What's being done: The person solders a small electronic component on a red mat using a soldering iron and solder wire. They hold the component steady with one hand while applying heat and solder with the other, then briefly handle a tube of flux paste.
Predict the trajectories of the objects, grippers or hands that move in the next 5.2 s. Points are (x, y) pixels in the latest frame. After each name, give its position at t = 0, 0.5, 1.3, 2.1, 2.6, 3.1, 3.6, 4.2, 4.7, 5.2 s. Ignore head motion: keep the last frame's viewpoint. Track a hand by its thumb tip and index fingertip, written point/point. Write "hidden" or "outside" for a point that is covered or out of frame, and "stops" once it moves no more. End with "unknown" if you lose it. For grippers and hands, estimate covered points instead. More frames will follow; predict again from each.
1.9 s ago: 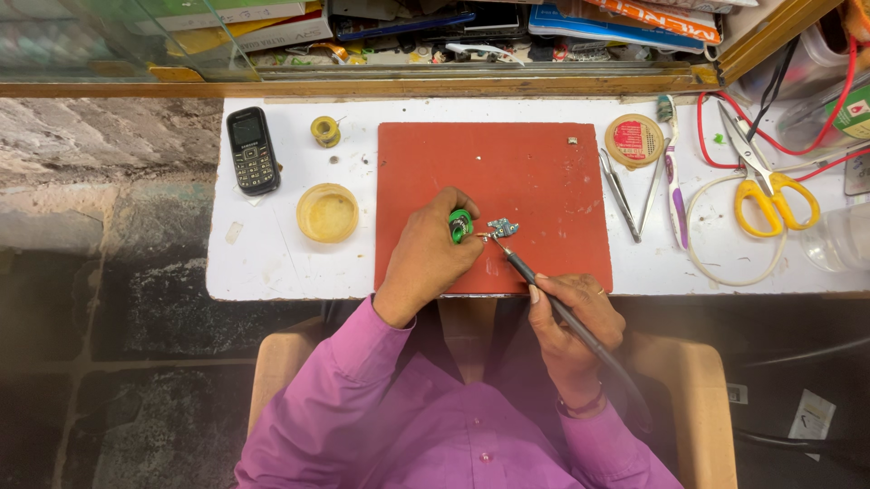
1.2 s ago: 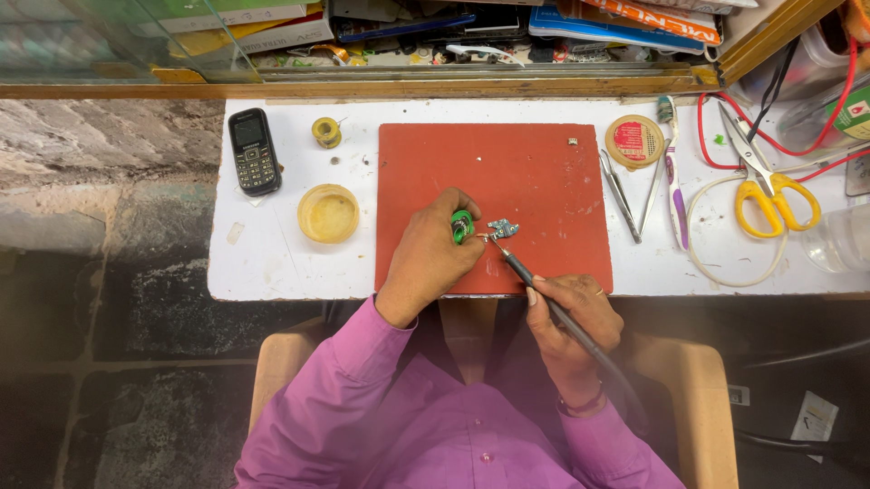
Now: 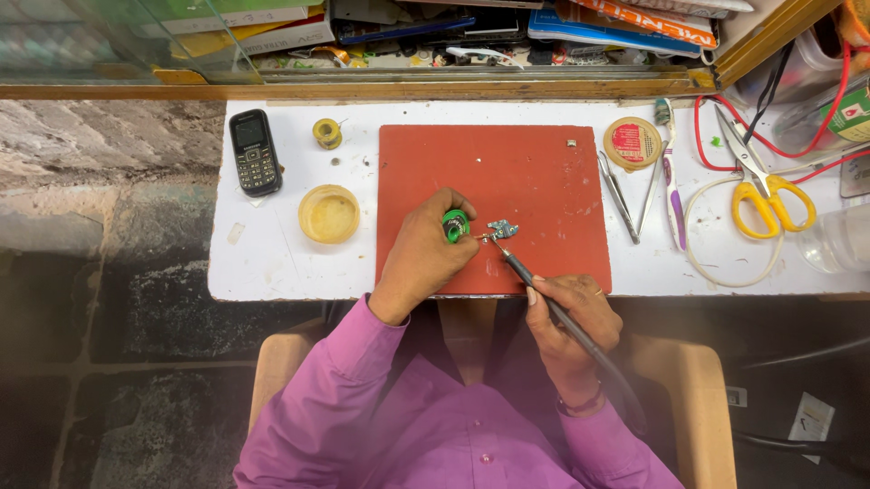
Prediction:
green spool of solder wick: (455, 225) (452, 225) (451, 227) (448, 228) (444, 228) (433, 228) (458, 223) stops
soldering iron with dark handle: (556, 308) (555, 309) (555, 308) (557, 307) (559, 306) (572, 305) (576, 304) (569, 306) stops
left hand: (468, 237)/(464, 219) (463, 238)/(460, 220) (461, 239)/(459, 221) (462, 242)/(459, 223) (458, 243)/(456, 224) (449, 239)/(448, 222) (472, 238)/(471, 216) stops
right hand: (530, 287)/(539, 278) (529, 287)/(538, 278) (531, 286)/(540, 278) (531, 288)/(539, 279) (530, 287)/(539, 277) (540, 285)/(548, 275) (549, 286)/(556, 276) (542, 287)/(550, 276) stops

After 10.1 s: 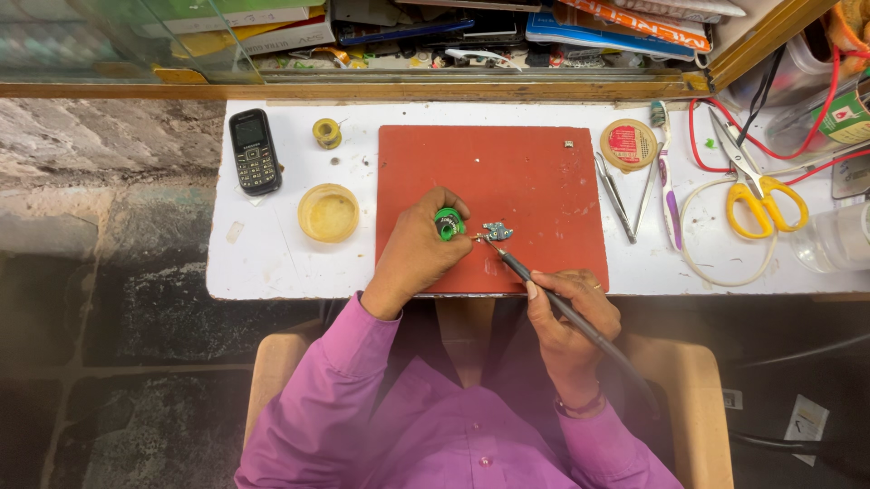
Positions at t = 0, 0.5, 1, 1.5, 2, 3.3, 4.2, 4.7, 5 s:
green spool of solder wick: (449, 224) (448, 224) (448, 223) (448, 222) (444, 221) (390, 218) stops
soldering iron with dark handle: (556, 303) (556, 302) (556, 302) (557, 302) (558, 302) (600, 280) (622, 284) (608, 299) (609, 314)
small circuit board: (496, 232) (496, 232) (496, 232) (496, 232) (496, 232) (496, 232) (487, 214) (477, 216) (478, 214)
left hand: (463, 237)/(460, 218) (464, 237)/(460, 218) (463, 234)/(459, 217) (463, 235)/(459, 217) (460, 233)/(458, 216) outside (492, 223)/(488, 210) (483, 194)/(470, 190) (468, 218)/(458, 215)
right hand: (529, 284)/(538, 274) (530, 283)/(539, 273) (529, 283)/(538, 273) (528, 283)/(538, 273) (532, 282)/(540, 272) (579, 261)/(587, 250) (605, 264)/(612, 253) (588, 280)/(593, 268) (585, 291)/(590, 280)

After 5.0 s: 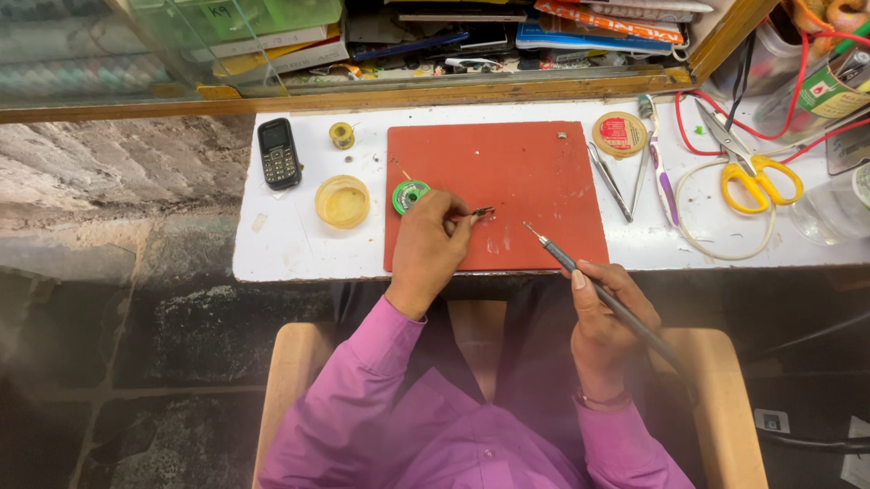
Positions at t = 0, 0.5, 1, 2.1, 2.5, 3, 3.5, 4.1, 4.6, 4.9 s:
soldering iron with dark handle: (601, 292) (572, 286) (569, 282) (565, 277) (565, 276) (568, 278) (569, 278) (556, 276) stops
right hand: (578, 273)/(581, 264) (545, 261)/(552, 253) (540, 258)/(548, 250) (537, 254)/(544, 245) (537, 254)/(544, 245) (538, 255)/(545, 246) (539, 254)/(545, 246) (529, 255)/(536, 246) stops

